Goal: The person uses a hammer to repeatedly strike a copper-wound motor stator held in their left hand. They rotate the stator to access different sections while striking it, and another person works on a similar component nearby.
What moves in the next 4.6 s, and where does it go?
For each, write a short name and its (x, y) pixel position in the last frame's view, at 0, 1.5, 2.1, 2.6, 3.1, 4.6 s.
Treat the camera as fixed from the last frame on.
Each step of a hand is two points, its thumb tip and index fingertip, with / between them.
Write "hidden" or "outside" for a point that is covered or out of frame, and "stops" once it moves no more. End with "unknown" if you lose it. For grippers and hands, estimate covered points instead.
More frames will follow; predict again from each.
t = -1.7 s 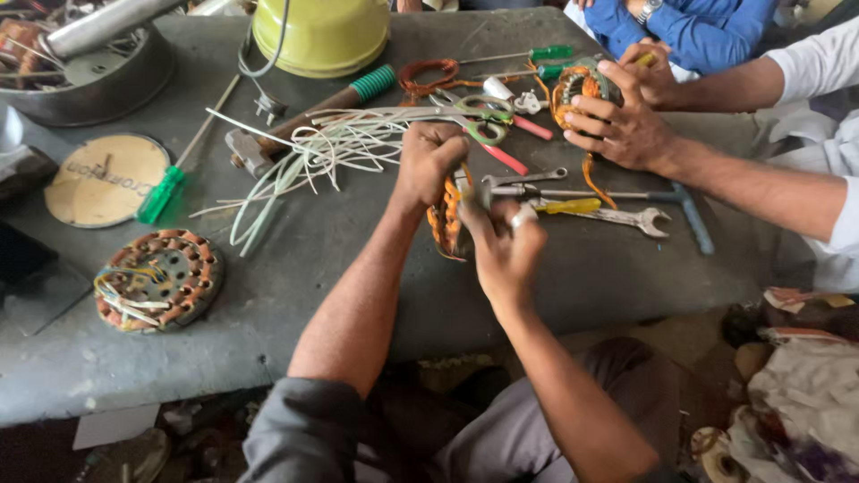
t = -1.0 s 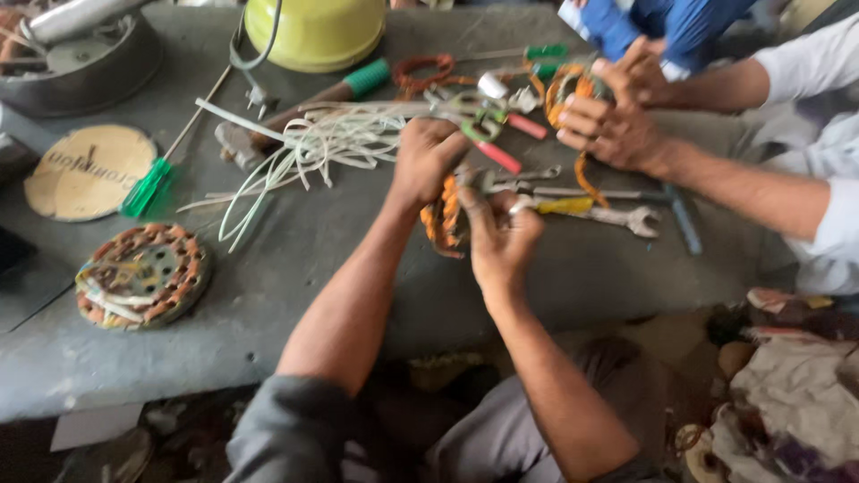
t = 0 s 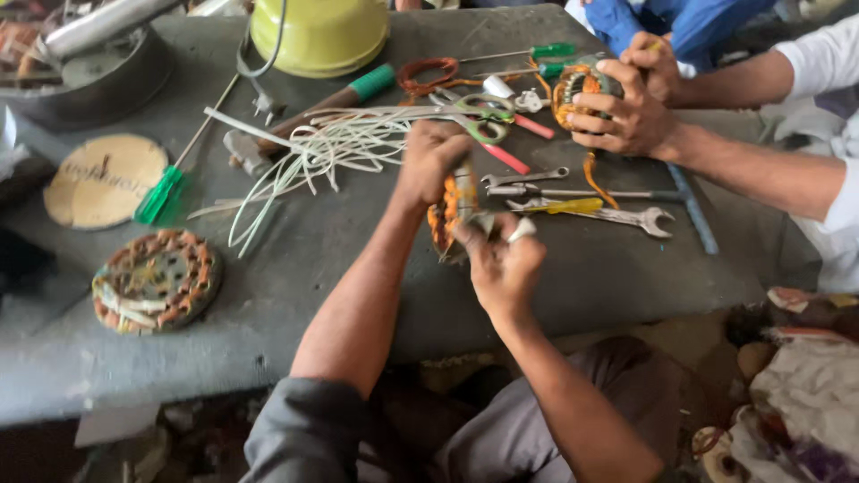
orange copper-wound stator: (452, 215) (438, 211) (444, 215) (448, 221) (443, 230) (447, 231)
folded grey sandpaper piece: (476, 225) (597, 282) (595, 284) (491, 257) (466, 238) (473, 204)
left hand: (458, 142)/(442, 159) (447, 148)/(431, 172) (462, 162)/(434, 177) (473, 174)/(458, 181) (472, 173)/(472, 175) (472, 171)/(469, 178)
right hand: (458, 212)/(469, 208) (594, 277)/(595, 281) (602, 265)/(604, 262) (492, 246)/(500, 235) (459, 231)/(471, 194) (465, 214)/(471, 203)

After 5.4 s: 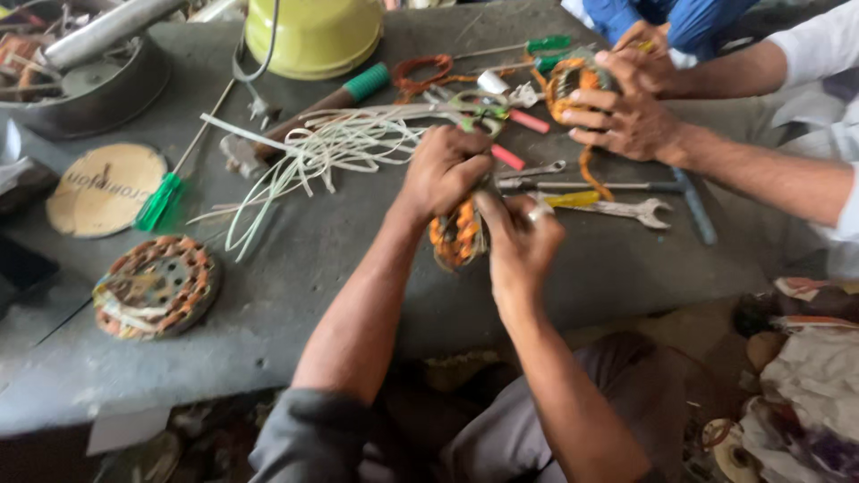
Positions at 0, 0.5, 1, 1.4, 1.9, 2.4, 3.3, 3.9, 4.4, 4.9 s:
folded grey sandpaper piece: (489, 196) (497, 206) (491, 215) (477, 190) (471, 194) (476, 194) (481, 216) (494, 232) (489, 219) (485, 218)
left hand: (484, 164)/(472, 166) (488, 168)/(478, 173) (482, 172)/(468, 175) (480, 168)/(472, 177) (476, 168)/(475, 182) (477, 176)/(470, 183) (468, 161)/(470, 175) (476, 171)/(477, 185) stops
right hand: (480, 207)/(486, 217) (478, 214)/(490, 224) (474, 211)/(487, 221) (473, 210)/(487, 225) (475, 210)/(487, 225) (468, 211)/(487, 235) (468, 221)/(483, 233) (470, 219)/(479, 217) (466, 214)/(477, 222) (465, 222)/(476, 221)

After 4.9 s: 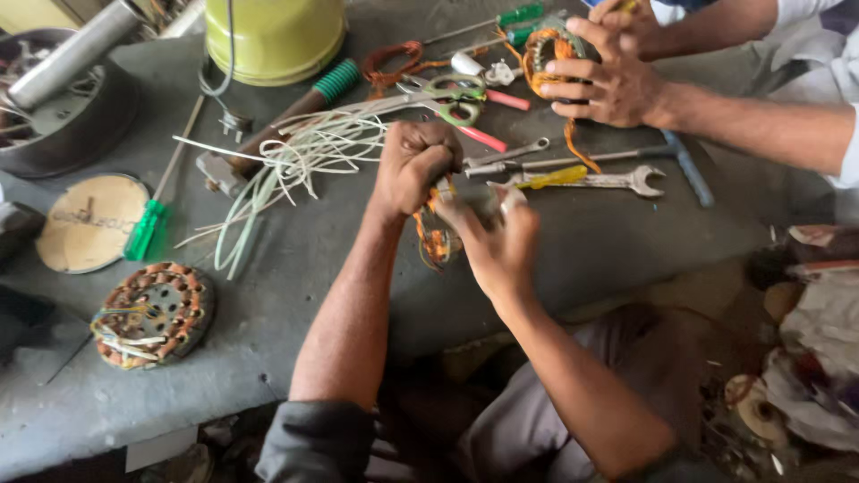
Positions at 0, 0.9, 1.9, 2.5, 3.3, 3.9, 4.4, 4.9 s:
orange copper-wound stator: (436, 221) (436, 220) (425, 201) (429, 204) (421, 208) (428, 216) stops
folded grey sandpaper piece: (467, 204) (459, 199) (585, 218) (588, 230) (439, 219) (445, 192) (451, 185) (455, 193)
left hand: (451, 154)/(457, 165) (453, 153)/(445, 166) (425, 143)/(431, 158) (427, 145)/(437, 159) (426, 139)/(433, 155) (437, 139)/(433, 149) (428, 139)/(432, 155) (433, 145)/(437, 155)
right hand: (447, 210)/(458, 209) (442, 199)/(456, 201) (583, 210)/(588, 211) (572, 226)/(585, 213) (428, 211)/(438, 184) (436, 195)/(439, 167) (436, 189)/(440, 172) (437, 194)/(442, 182)

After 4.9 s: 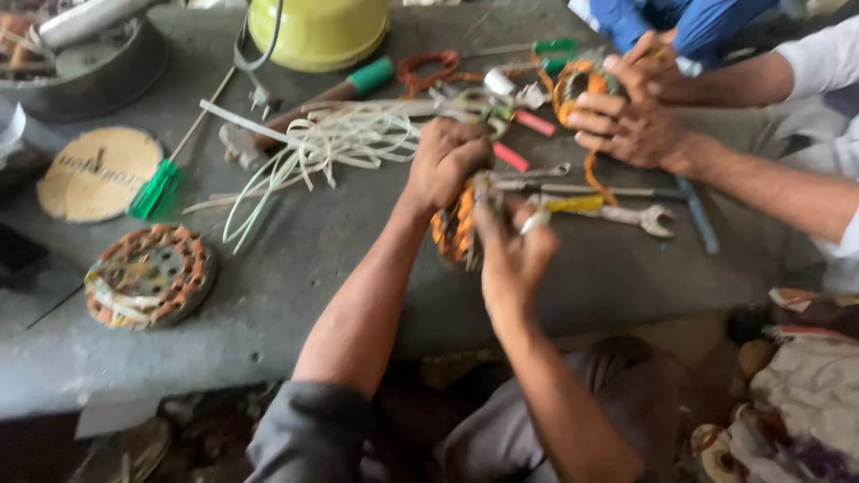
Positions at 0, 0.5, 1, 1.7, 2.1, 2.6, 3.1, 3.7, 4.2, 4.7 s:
folded grey sandpaper piece: (487, 204) (487, 218) (485, 222) (479, 190) (493, 227) (483, 210) (482, 200) (489, 236) (486, 219) (476, 220)
right hand: (471, 202)/(476, 192) (471, 199)/(480, 202) (473, 200)/(481, 201) (478, 200)/(494, 227) (477, 207)/(491, 214) (470, 208)/(482, 223) (469, 210)/(482, 224) (465, 215)/(471, 212) (463, 218)/(475, 222) (457, 221)/(475, 227)

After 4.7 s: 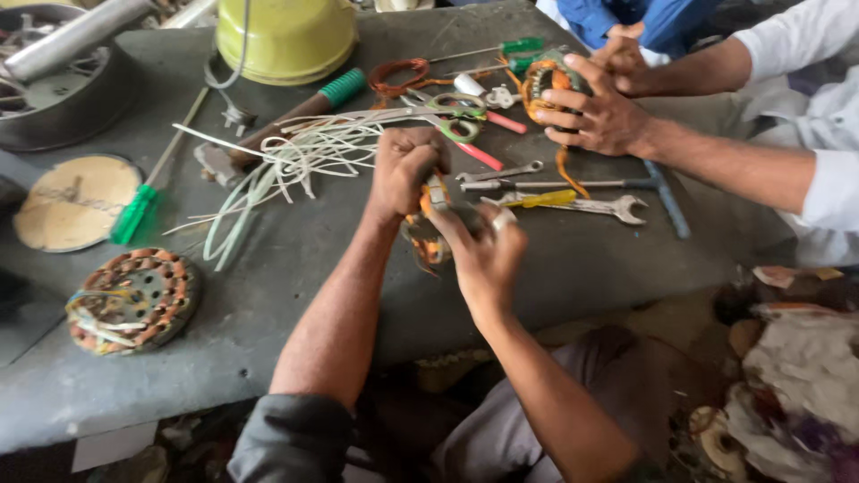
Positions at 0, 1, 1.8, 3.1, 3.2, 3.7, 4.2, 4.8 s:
folded grey sandpaper piece: (462, 219) (454, 219) (440, 214) (519, 205) (532, 222) (403, 387) (475, 319) (568, 230)
left hand: (440, 153)/(449, 169) (446, 156)/(448, 171) (448, 158)/(451, 172) (433, 152)/(438, 168) (431, 149)/(440, 166) (431, 145)/(441, 162) (446, 155)/(440, 167) (451, 179)/(457, 191)
right hand: (443, 220)/(461, 226) (452, 217)/(465, 223) (449, 215)/(457, 212) (514, 211)/(518, 210) (535, 206)/(539, 207) (593, 75)/(570, 123) (600, 78)/(558, 103) (583, 227)/(583, 233)

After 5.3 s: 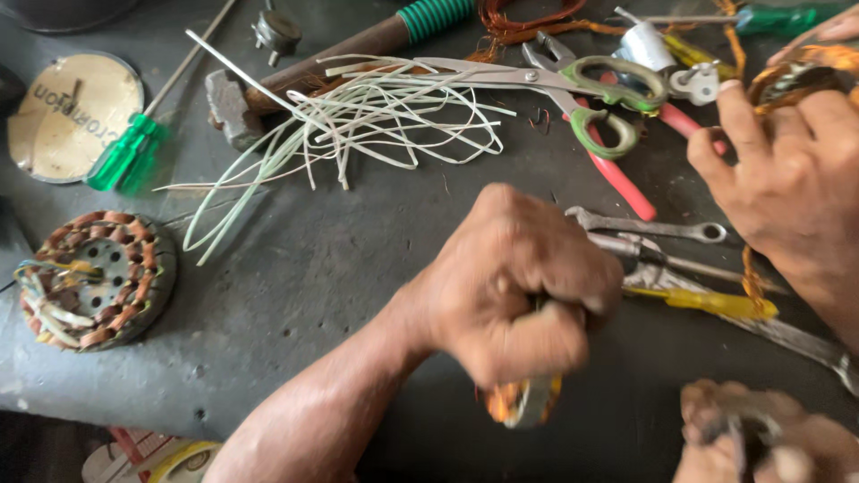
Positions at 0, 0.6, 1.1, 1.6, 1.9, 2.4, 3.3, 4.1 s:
orange copper-wound stator: (523, 382) (528, 374) (502, 340) (515, 364) (509, 378) (525, 394) (540, 397) (539, 363)
folded grey sandpaper piece: (738, 429) (732, 449) (707, 458) (741, 434) (745, 430) outside (753, 464) outside
left hand: (565, 327)/(578, 319) (552, 291)/(577, 301) (549, 262)/(582, 268) (587, 316)/(590, 289) (582, 306)/(536, 283) (591, 332)/(557, 316) (596, 322)/(558, 327) (596, 298)/(564, 290)
right hand: (799, 452)/(772, 446) (769, 463)/(766, 473) (728, 476)/(789, 447) (755, 420)/(764, 391) (746, 424)/(762, 393) (767, 472)/(797, 454) outside outside

